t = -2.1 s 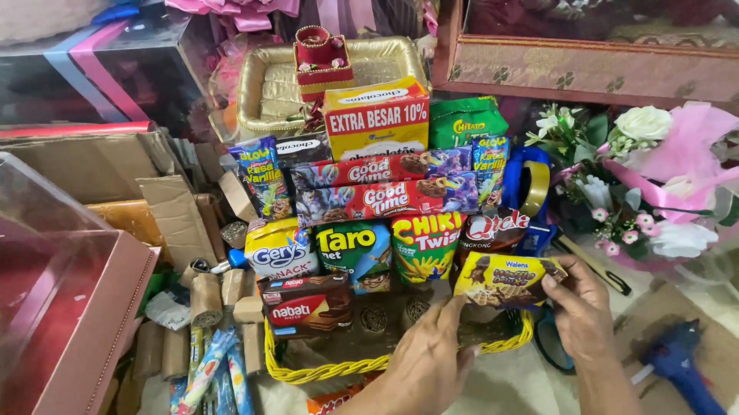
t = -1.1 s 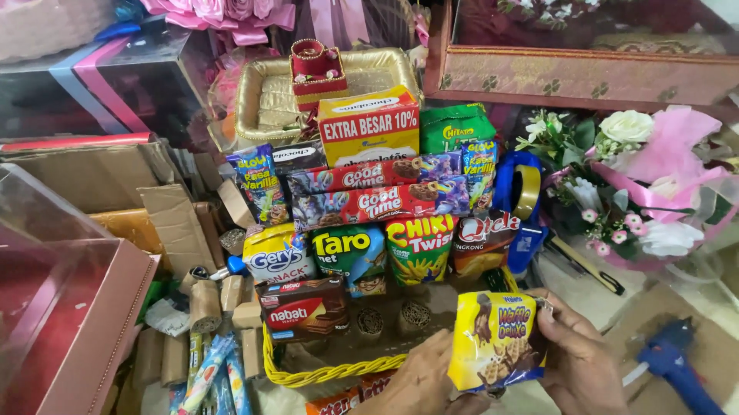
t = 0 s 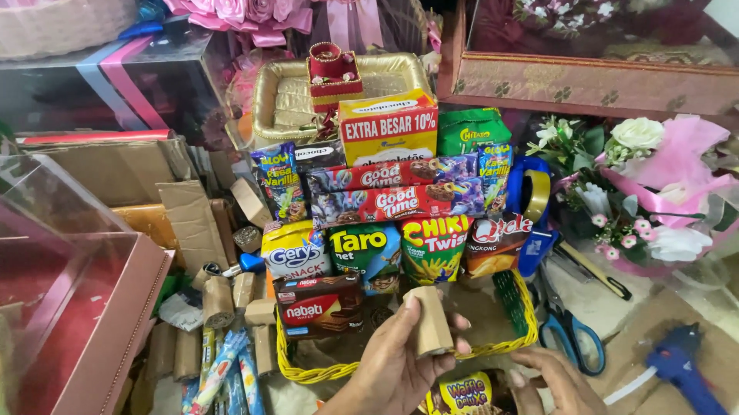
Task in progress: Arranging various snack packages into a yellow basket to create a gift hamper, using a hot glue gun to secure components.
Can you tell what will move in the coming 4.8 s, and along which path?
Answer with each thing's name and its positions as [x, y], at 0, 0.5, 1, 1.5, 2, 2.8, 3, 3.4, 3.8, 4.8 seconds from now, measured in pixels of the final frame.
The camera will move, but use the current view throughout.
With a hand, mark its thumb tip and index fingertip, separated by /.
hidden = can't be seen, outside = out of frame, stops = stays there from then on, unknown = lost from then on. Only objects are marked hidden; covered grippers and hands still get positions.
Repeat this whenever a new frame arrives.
rolled corrugated cardboard cylinder: [428, 320] [457, 342] [463, 345] [454, 351] [466, 362] [442, 317] [445, 321] [440, 318] [443, 321] [449, 327]
blue hot glue gun: [678, 363] [678, 363] [678, 363] [678, 363] [678, 363] [643, 353] [636, 351] [620, 346] [722, 374] [666, 352]
left hand: [411, 302]/[442, 298] [472, 367]/[464, 307] [474, 368]/[470, 315] [468, 372]/[465, 323] [491, 383]/[473, 335] [432, 313]/[436, 282] [432, 313]/[441, 286] [437, 319]/[440, 296] [448, 334]/[444, 304] [453, 334]/[447, 298]
right hand: [512, 376]/[514, 362] [503, 385]/[507, 377] [509, 378]/[513, 358] [468, 351]/[477, 349] [548, 396]/[549, 403] unknown

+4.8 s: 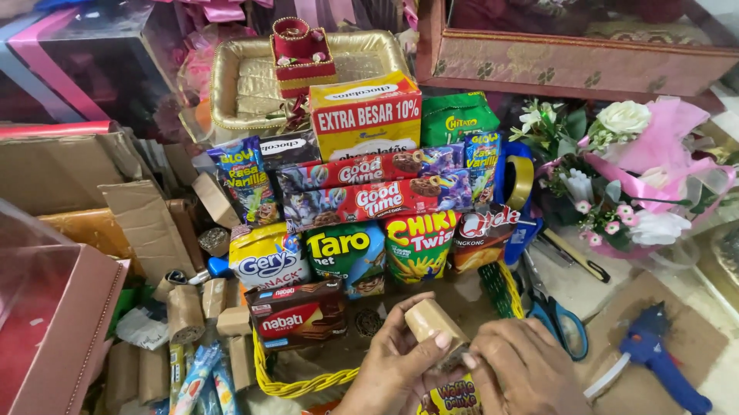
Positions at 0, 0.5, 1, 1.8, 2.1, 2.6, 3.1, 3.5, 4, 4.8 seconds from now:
rolled corrugated cardboard cylinder: [435, 330] [436, 335] [432, 334] [438, 352] [441, 352] [434, 345] [436, 348] [445, 361] [443, 353] [448, 379]
left hand: [439, 338]/[432, 297] [444, 346]/[425, 299] [445, 351]/[427, 301] [453, 364]/[424, 314] [452, 366]/[429, 313] [430, 342]/[425, 314] [451, 357]/[427, 323] [451, 356]/[446, 337] [452, 352]/[445, 330] [440, 391]/[460, 356]
right hand: [474, 357]/[476, 349] [466, 367]/[470, 363] [458, 369]/[475, 353] [460, 367]/[464, 344] [484, 377]/[481, 383] [603, 370]/[596, 366] [466, 373]/[479, 380] [498, 369]/[499, 374] [516, 370]/[494, 371] [494, 366]/[496, 375]

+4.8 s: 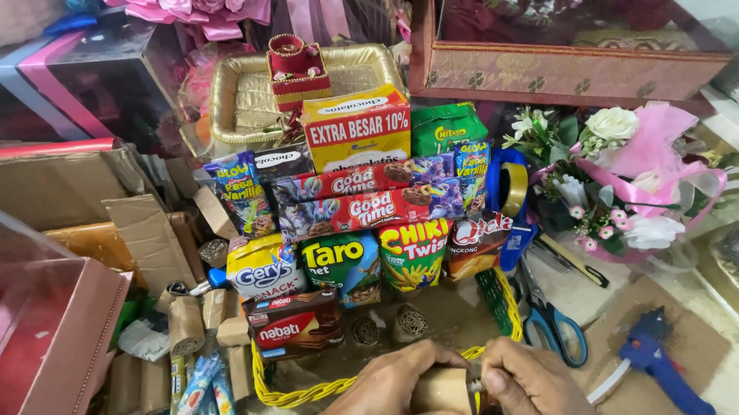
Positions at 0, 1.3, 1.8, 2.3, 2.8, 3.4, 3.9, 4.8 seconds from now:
rolled corrugated cardboard cylinder: [443, 391] [471, 400] [403, 362] [396, 343] [411, 335] [421, 335] [401, 326] [365, 300]
blue hot glue gun: [649, 354] [649, 354] [649, 354] [649, 354] [649, 354] [649, 354] [597, 339] [458, 300]
left hand: [434, 404]/[454, 368] [470, 392]/[465, 394] [417, 375]/[421, 341] [402, 356]/[418, 323] [422, 357]/[416, 304] [420, 363]/[437, 311] [397, 326]/[417, 303] [338, 283]/[387, 278]
right hand: [490, 376]/[493, 386] [539, 360]/[531, 365] [661, 357]/[659, 390] [591, 383]/[579, 363] [733, 382]/outside [674, 395]/[687, 358] unknown

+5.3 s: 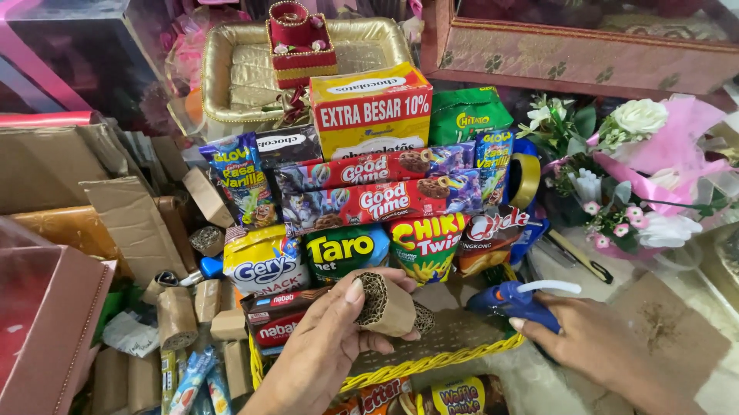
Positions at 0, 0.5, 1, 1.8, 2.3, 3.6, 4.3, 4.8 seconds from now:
rolled corrugated cardboard cylinder: [383, 304] [383, 305] [385, 309] [389, 308] [389, 306] [460, 350] [474, 305] [470, 308]
blue hot glue gun: [514, 304] [515, 309] [516, 311] [507, 315] [521, 329] [674, 342] stops
left hand: [357, 287]/[402, 279] [359, 289]/[403, 278] [362, 291]/[406, 282] [365, 286]/[412, 283] [354, 279]/[408, 282] [451, 393]/[449, 322] [373, 341]/[371, 283] [374, 341]/[372, 283]
right hand: [522, 326]/[540, 314] [523, 328]/[543, 316] [524, 331]/[539, 315] [514, 333]/[534, 329] [517, 351]/[519, 328] [479, 373]/[466, 320] [472, 317]/[484, 288] [472, 320]/[472, 294]

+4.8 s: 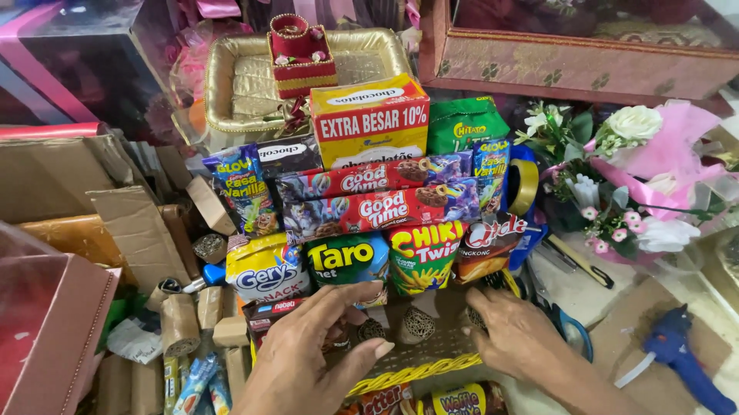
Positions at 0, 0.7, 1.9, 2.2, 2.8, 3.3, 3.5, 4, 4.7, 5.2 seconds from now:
rolled corrugated cardboard cylinder: [417, 325] [417, 325] [430, 340] [390, 358] [356, 352] [359, 351] [358, 350] [360, 352] [364, 352] [366, 354]
blue hot glue gun: [673, 347] [673, 347] [694, 327] [539, 345] [456, 331] [460, 325] [460, 335] stops
left hand: [377, 351]/[374, 293] [400, 359]/[394, 298] [424, 360]/[432, 320] [395, 370]/[394, 330] [355, 374]/[364, 323] [360, 373]/[366, 323] [361, 369]/[365, 322] [363, 371]/[370, 324] stops
right hand: [475, 329]/[475, 303] [538, 344]/[537, 297] [664, 374]/[660, 338] [551, 373]/[551, 333] [467, 355]/[469, 330] [466, 346]/[474, 325] [471, 356]/[476, 335] [466, 356]/[470, 332] [470, 353]/[481, 339] [470, 357]/[478, 340]

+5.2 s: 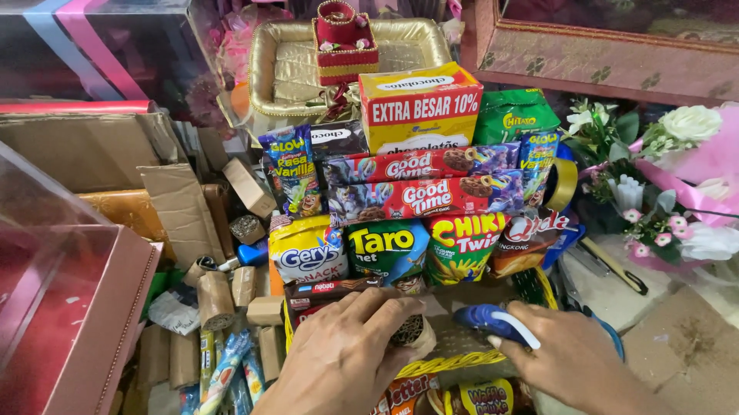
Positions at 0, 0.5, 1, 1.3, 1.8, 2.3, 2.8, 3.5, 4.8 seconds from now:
rolled corrugated cardboard cylinder: [412, 332] [412, 332] [413, 333] [414, 333] [421, 334] [461, 322] [475, 318] [473, 317] [472, 324]
blue hot glue gun: [494, 322] [487, 321] [483, 324] [491, 323] [488, 328] [618, 345] outside [706, 355] [714, 368]
left hand: [407, 351]/[416, 305] [409, 349]/[415, 305] [406, 354]/[416, 305] [408, 353]/[417, 307] [413, 353]/[423, 308] [456, 335]/[453, 313] [470, 325]/[472, 309] [464, 329]/[474, 312] [413, 338]/[410, 322]
right hand: [501, 347]/[510, 332] [493, 346]/[499, 325] [495, 353]/[502, 334] [497, 347]/[509, 332] [497, 353]/[508, 334] [627, 382]/[633, 357] outside [709, 389]/outside outside

